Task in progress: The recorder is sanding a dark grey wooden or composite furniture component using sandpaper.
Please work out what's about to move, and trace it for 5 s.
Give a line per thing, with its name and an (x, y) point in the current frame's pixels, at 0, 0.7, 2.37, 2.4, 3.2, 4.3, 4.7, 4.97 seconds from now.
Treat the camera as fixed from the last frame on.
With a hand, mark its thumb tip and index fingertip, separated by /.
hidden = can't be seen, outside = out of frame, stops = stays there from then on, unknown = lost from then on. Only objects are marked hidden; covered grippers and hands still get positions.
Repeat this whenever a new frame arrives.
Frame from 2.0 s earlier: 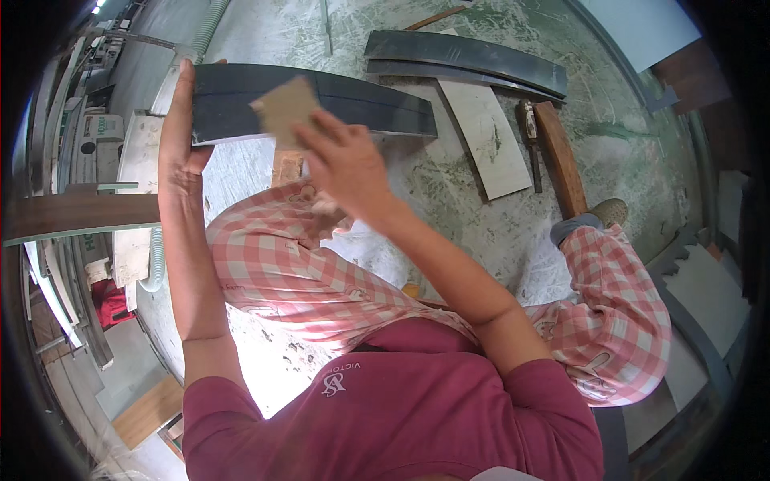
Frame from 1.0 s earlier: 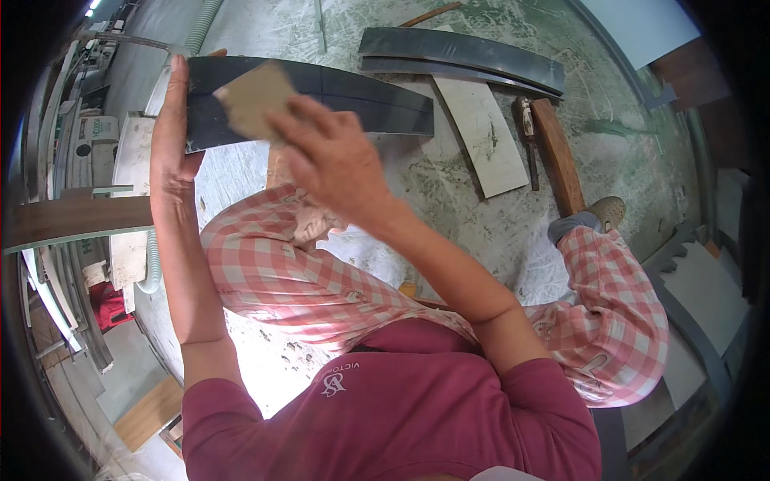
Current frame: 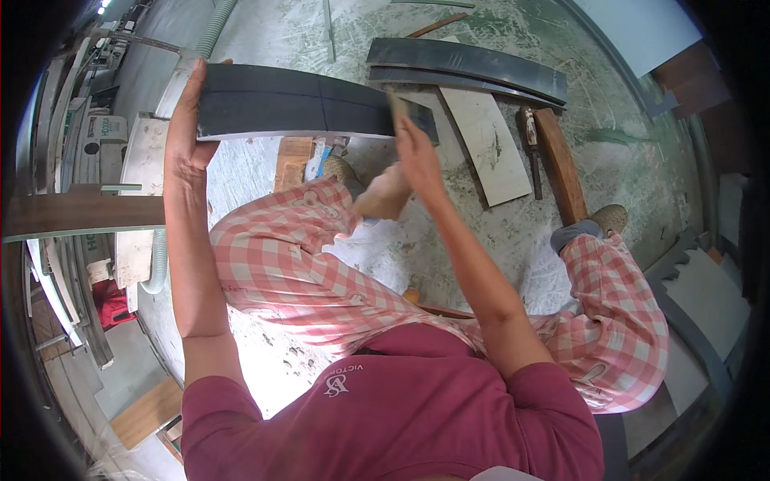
dark grey panel with blue cross lines: (320, 103) (318, 118) (298, 125) (300, 125) (321, 127) (317, 133) (310, 136) (306, 124)
brown sandpaper sheet: (391, 180) (452, 182) (390, 203) (387, 204) (448, 210) (431, 203) (429, 205) (384, 181)
left hand: (197, 63)/(231, 65) (226, 94)/(230, 104) (196, 114)/(215, 51) (197, 114)/(213, 50) (198, 102)/(198, 64) (174, 109)/(192, 86) (186, 117)/(198, 113) (182, 117)/(194, 112)
right hand: (398, 136)/(400, 120) (458, 139)/(458, 136) (377, 144)/(371, 125) (373, 142)/(367, 122) (443, 163)/(443, 163) (431, 161)/(430, 162) (435, 159)/(435, 156) (379, 139)/(380, 125)

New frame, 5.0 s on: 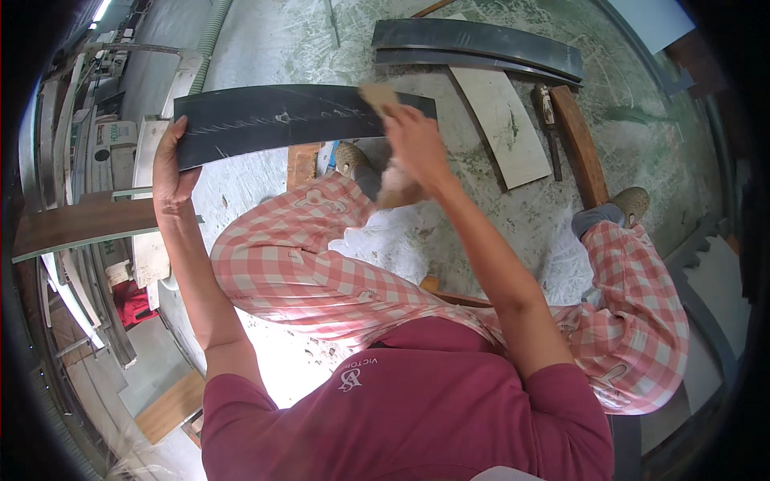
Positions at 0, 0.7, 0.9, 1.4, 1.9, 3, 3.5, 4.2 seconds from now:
brown sandpaper sheet: (393, 168) (400, 159) (434, 166) (238, 144) (406, 170) (365, 123) (321, 122) (399, 167)
left hand: (177, 123)/(188, 116) (175, 124)/(191, 116) (179, 118)/(195, 108) (172, 116)/(190, 106) (172, 113)/(190, 105) (214, 124)/(194, 105) (199, 112)/(196, 107) (198, 110)/(198, 107)
right hand: (385, 125)/(386, 110) (402, 122)/(403, 111) (434, 126)/(436, 123) (268, 175)/(255, 147) (407, 138)/(408, 125) (377, 150)/(380, 121) (338, 161)/(330, 133) (413, 121)/(412, 112)

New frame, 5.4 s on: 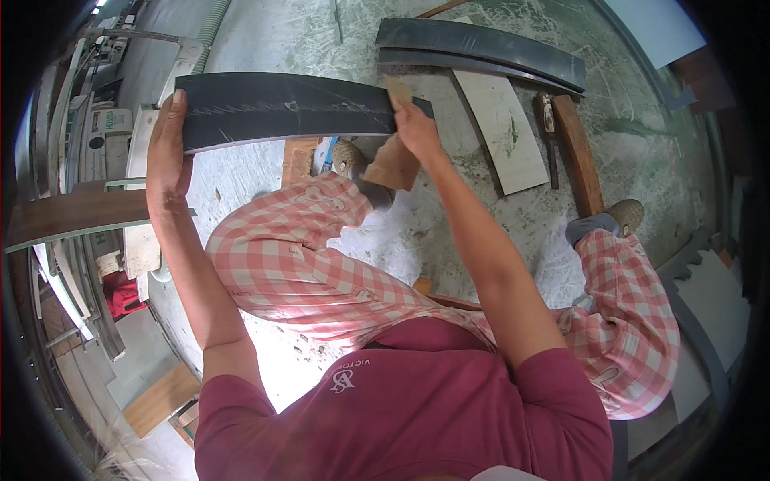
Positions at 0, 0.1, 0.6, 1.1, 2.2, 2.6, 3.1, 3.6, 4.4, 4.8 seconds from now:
dark grey panel with blue cross lines: (304, 106) (300, 107) (304, 102) (303, 107) (307, 110) (239, 99) (231, 155) (284, 168) (270, 134) (270, 134)
brown sandpaper sheet: (395, 156) (407, 158) (266, 110) (418, 182) (468, 186) (473, 155) hidden hidden (525, 186) (453, 189)
left hand: (174, 99)/(194, 92) (180, 93)/(200, 86) (172, 83)/(196, 78) (179, 91)/(198, 91) (206, 101)/(217, 90) (155, 89)/(169, 83) (263, 155)/(253, 135) (340, 213)/(337, 187) (287, 55)/(274, 36) (355, 41)/(336, 35)
right hand: (393, 113)/(392, 104) (418, 116)/(418, 113) (301, 147)/(293, 121) (422, 147)/(423, 136) (467, 134)/(468, 134) (473, 113)/(475, 108) unknown

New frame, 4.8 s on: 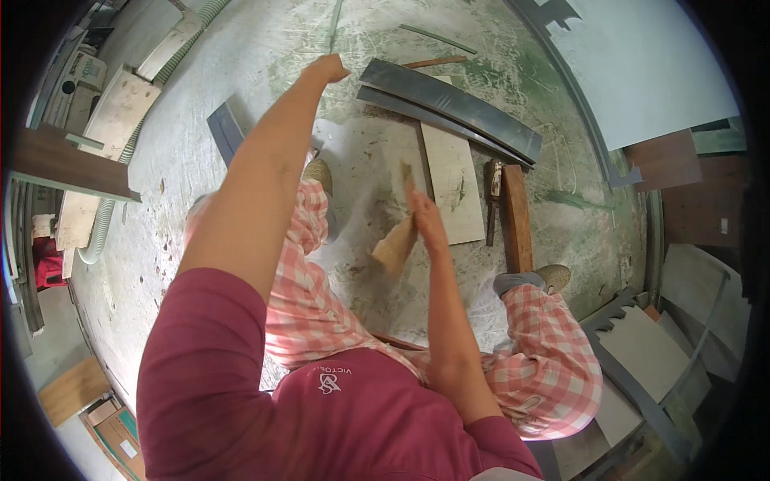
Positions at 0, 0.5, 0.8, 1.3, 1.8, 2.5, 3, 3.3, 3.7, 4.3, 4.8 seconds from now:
brown sandpaper sheet: (401, 233) (372, 226) (383, 228) (386, 232) (393, 234) (393, 228) (390, 238) (418, 249) (451, 226) (238, 98) (371, 208)
plain dark grey panel: (455, 102) (455, 102) (455, 102) (462, 112) (469, 106) (488, 85) (517, 87) (490, 80) (383, 148) (366, 145) (354, 141)
left hand: (351, 72)/(335, 61) (369, 76)/(354, 84) (367, 71)/(353, 81) (369, 72)/(357, 84) (359, 61)/(351, 66) (404, 36)/(402, 35) outside/(457, 8) outside (213, 40)/(230, 46) (213, 50)/(255, 61) (213, 47)/(260, 51)
right hand: (418, 193)/(413, 194) (383, 182)/(379, 184) (396, 184)/(391, 185) (400, 190)/(394, 191) (399, 191)/(393, 192) (408, 184)/(400, 186) (404, 194)/(401, 195) (434, 210)/(426, 214) (467, 213)/(454, 215) (257, 160)/(262, 117) (375, 182)/(380, 164)

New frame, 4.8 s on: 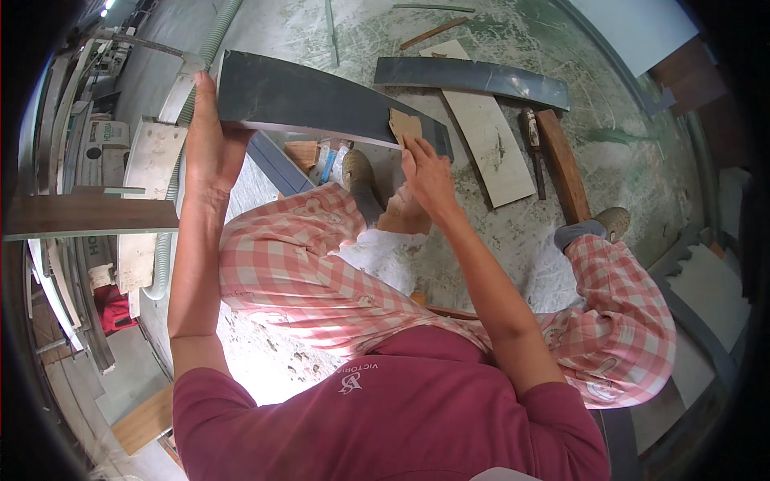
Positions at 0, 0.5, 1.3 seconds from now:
brown sandpaper sheet: (405, 180) (427, 198) (409, 172)
plain dark grey panel: (333, 103) (417, 86) (388, 79)
left hand: (199, 74)/(245, 64) (216, 69)/(237, 60) (202, 85)/(232, 76)
right hand: (402, 154)/(403, 135) (441, 161)/(440, 155) (410, 132)/(410, 127)

